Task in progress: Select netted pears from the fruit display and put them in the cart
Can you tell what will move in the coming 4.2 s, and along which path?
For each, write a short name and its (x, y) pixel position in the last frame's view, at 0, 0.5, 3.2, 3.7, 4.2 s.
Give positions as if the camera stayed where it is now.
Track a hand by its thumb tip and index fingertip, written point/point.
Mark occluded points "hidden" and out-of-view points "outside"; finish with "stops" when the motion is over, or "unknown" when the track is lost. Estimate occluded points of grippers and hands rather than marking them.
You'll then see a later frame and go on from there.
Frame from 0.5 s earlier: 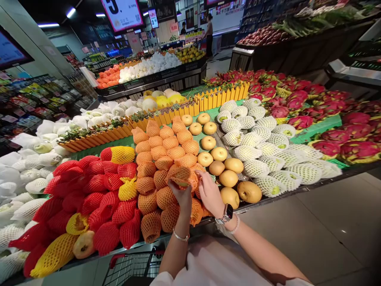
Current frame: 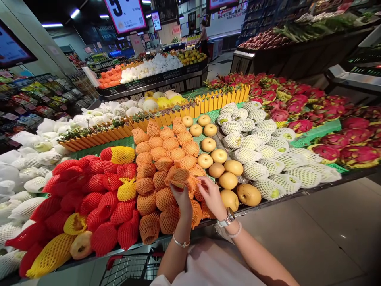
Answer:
orange foam net sleeve: (180, 178) (188, 187) (194, 186) (185, 182) (191, 185)
round golden pear: (180, 178) (188, 187) (191, 188) (185, 183) (190, 185)
left hand: (184, 182)/(173, 176) (179, 184)/(187, 179) (175, 191)/(181, 189) (179, 189)/(180, 185) unknown
right hand: (198, 183)/(195, 180) (194, 181)/(188, 173) (215, 178)/(195, 172) (222, 185)/(205, 164) (209, 186)/(192, 175)

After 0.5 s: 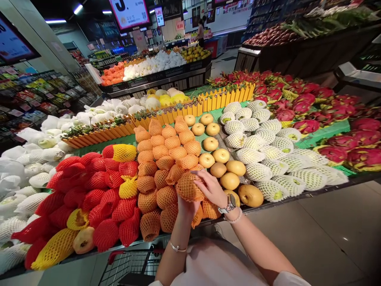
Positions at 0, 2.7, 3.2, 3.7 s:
left hand: (180, 183)/(188, 179) (176, 190)/(182, 188) (180, 188)/(181, 184) unknown
right hand: (195, 181)/(190, 173) (217, 178)/(197, 172) (224, 186)/(207, 164) (211, 186)/(193, 175)

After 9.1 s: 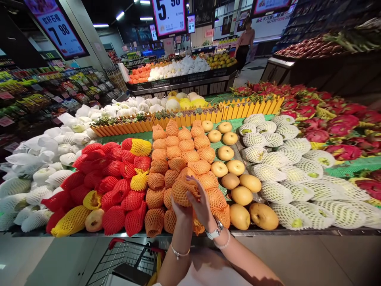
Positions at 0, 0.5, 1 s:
orange foam net sleeve: (185, 190) (192, 181) (190, 133)
round golden pear: (184, 191) (190, 181) (190, 133)
right hand: (186, 193)/(187, 180) (182, 196)/(197, 175) (184, 137)/(194, 128)

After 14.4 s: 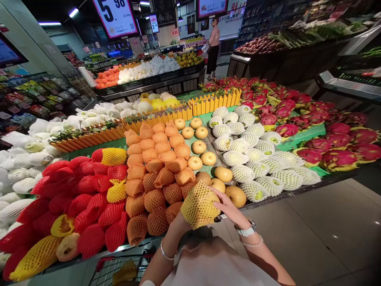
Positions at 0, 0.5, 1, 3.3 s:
yellow foam net sleeve: (199, 205) (197, 201) (198, 199) (190, 193)
round golden pear: (201, 207) (198, 202) (199, 200) (193, 193)
right hand: (212, 202)/(202, 187) (207, 196)/(209, 196) (218, 189)/(215, 184) (212, 185)/(204, 180)

